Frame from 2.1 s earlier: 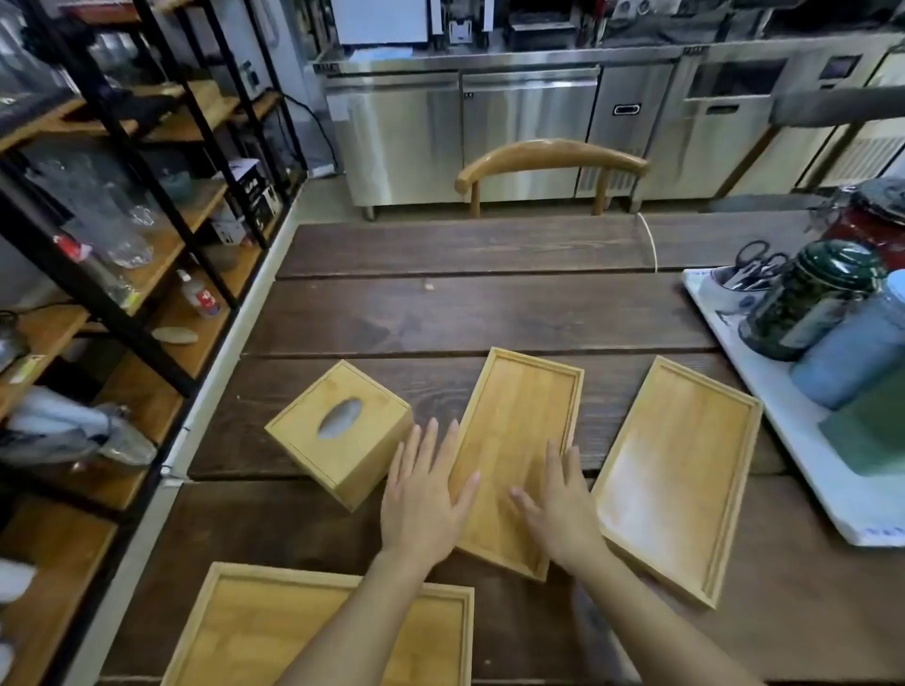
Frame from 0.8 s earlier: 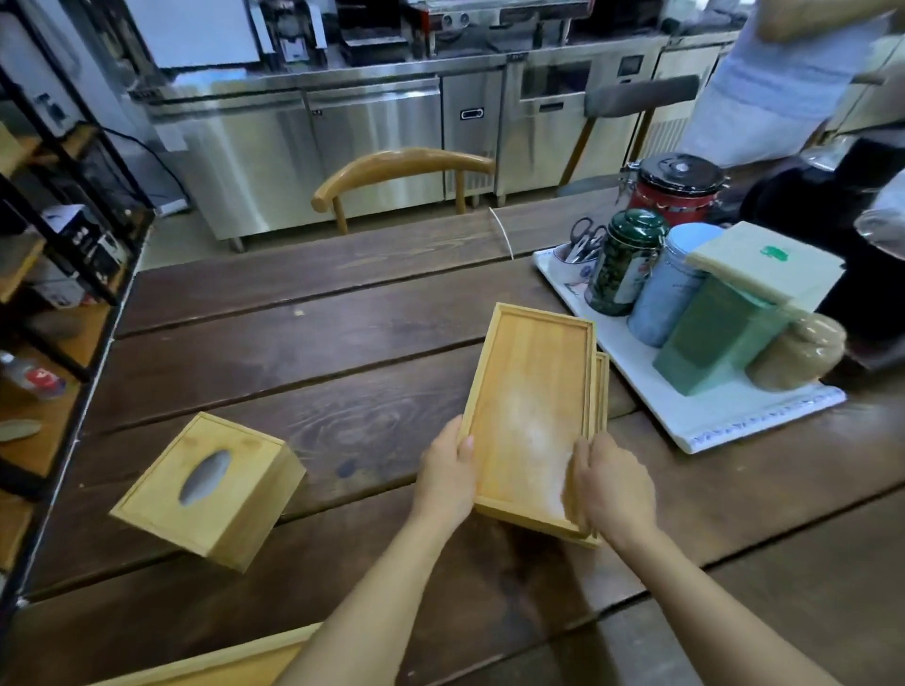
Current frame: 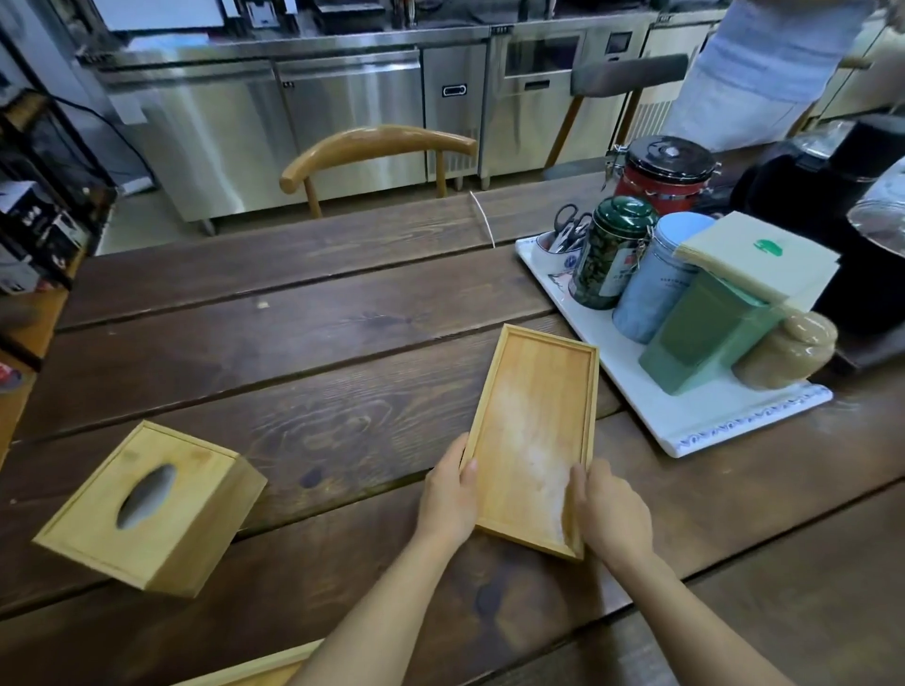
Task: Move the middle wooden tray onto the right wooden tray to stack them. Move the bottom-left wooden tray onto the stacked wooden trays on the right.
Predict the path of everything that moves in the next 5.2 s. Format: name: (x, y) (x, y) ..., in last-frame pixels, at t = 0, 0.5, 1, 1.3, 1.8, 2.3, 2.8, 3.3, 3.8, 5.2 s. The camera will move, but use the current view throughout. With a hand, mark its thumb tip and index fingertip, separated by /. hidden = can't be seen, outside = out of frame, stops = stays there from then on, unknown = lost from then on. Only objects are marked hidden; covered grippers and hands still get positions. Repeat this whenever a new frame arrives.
rectangular wooden tray: (262, 673) (262, 673) (262, 673) (262, 673) (262, 673) outside (198, 671) (499, 479) (538, 438) (542, 410)
left hand: (474, 455)/(477, 432) (475, 459)/(473, 435) (412, 469)/(399, 443) (201, 580)/(183, 557) outside outside outside/(116, 684) (421, 488)/(433, 487) (475, 438)/(477, 448) (498, 442)/(488, 419)
right hand: (578, 460)/(585, 485) (579, 459)/(587, 476) (541, 435)/(559, 425) (356, 522)/(368, 501) outside/(217, 651) outside (304, 547)/(303, 556) (555, 461)/(562, 492) (590, 434)/(590, 458) (582, 416)/(569, 404)

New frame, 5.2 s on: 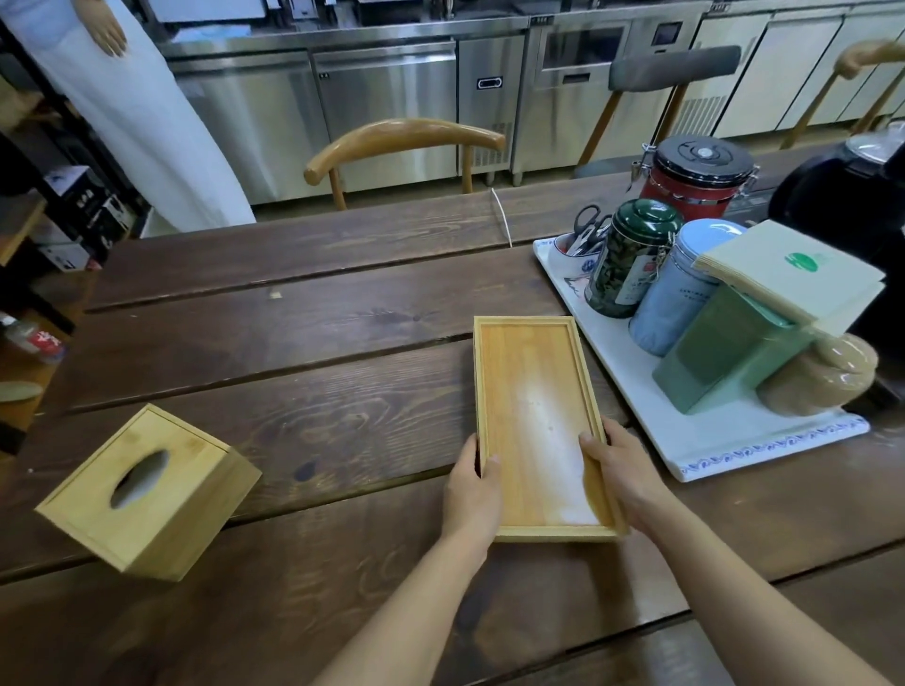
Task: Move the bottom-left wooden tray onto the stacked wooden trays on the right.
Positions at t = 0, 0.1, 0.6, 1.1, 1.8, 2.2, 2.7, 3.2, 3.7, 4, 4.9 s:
rectangular wooden tray: (540, 421) (543, 418) (558, 393) (562, 376) stops
left hand: (492, 451)/(485, 426) (496, 440)/(483, 415) (520, 404)/(500, 373) (532, 391)/(500, 361) (535, 382)/(511, 357) (563, 487)/(556, 448) (555, 480)/(548, 451) (561, 477)/(552, 462) (532, 370)/(492, 360) (520, 342)/(488, 335) (521, 362)/(494, 334)
right hand: (583, 430)/(572, 417) (587, 426)/(576, 411) (603, 396)/(589, 391) (608, 369)/(608, 375) (605, 411)/(613, 372) (636, 471)/(620, 418) (644, 467)/(626, 417) (632, 466)/(626, 421) (627, 475)/(623, 415) (611, 388)/(600, 367) (598, 353)/(585, 343)

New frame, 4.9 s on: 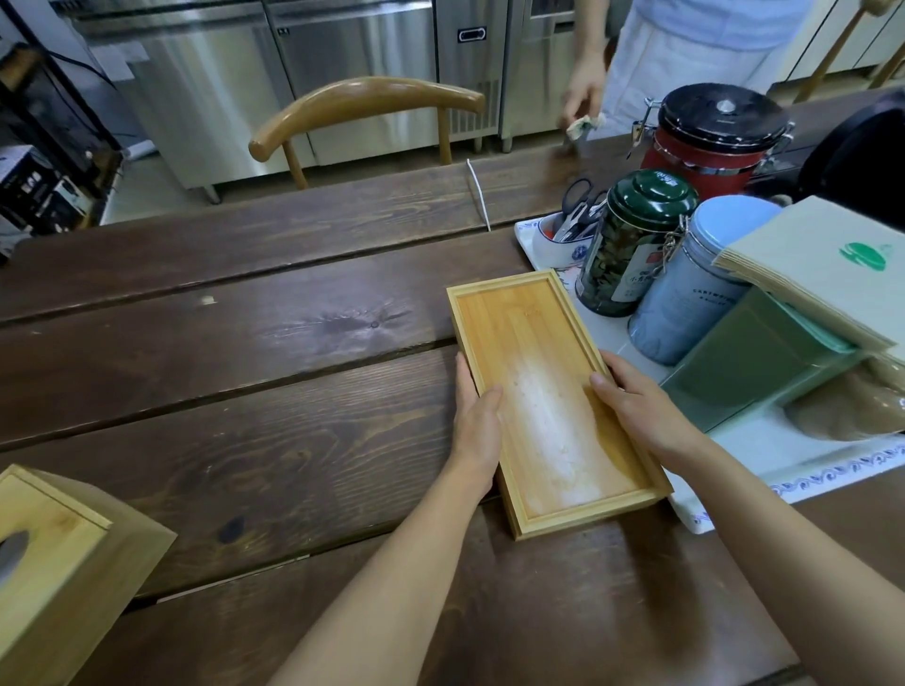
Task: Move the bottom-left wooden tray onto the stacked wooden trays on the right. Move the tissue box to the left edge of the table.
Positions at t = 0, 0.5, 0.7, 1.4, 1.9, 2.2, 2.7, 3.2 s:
rectangular wooden tray: (547, 395) (519, 380) (519, 380) (519, 380) (519, 380) hidden hidden hidden
wooden tissue box: (57, 573) (57, 573) (57, 573) (69, 552) outside outside outside outside
left hand: (496, 383)/(464, 345) (497, 368)/(455, 343) (410, 374)/(389, 348) outside outside outside outside outside
right hand: (590, 371)/(575, 357) (584, 365)/(595, 329) (514, 342)/(524, 310) (43, 549)/(104, 479) outside/(29, 602) outside outside outside

